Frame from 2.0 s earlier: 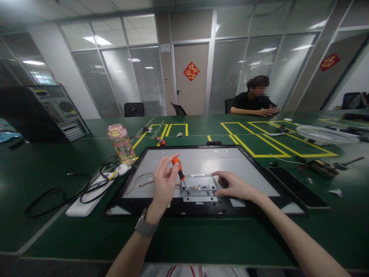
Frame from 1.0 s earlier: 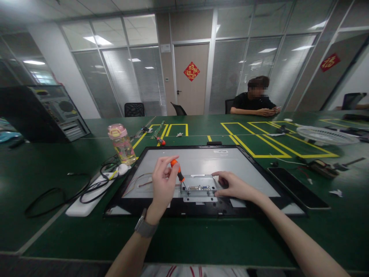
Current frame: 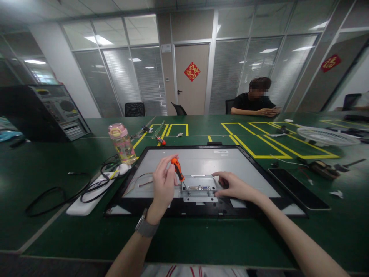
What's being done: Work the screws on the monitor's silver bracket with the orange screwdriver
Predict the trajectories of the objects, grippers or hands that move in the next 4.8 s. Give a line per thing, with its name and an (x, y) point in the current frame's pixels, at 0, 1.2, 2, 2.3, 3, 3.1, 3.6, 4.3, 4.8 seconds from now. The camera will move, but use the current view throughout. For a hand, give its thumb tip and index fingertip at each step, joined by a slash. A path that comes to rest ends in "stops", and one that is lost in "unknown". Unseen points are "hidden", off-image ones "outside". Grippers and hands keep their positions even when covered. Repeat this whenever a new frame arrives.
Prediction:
left hand: (173, 163)/(178, 156) (176, 164)/(179, 156) (179, 165)/(179, 158) (179, 165)/(179, 156) (179, 165)/(179, 158) (180, 165)/(179, 159) (181, 165)/(180, 158) (176, 163)/(179, 156) (180, 165)/(179, 159)

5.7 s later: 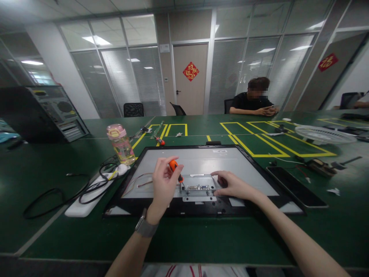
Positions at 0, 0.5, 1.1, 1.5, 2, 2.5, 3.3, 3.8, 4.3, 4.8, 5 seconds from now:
left hand: (181, 165)/(179, 160) (177, 163)/(178, 158) (171, 162)/(176, 157) (171, 162)/(175, 155) (171, 163)/(176, 157) (173, 163)/(177, 156) (170, 162)/(175, 154) (171, 162)/(177, 156) (170, 163)/(175, 155) (177, 163)/(176, 158) (177, 163)/(176, 158)

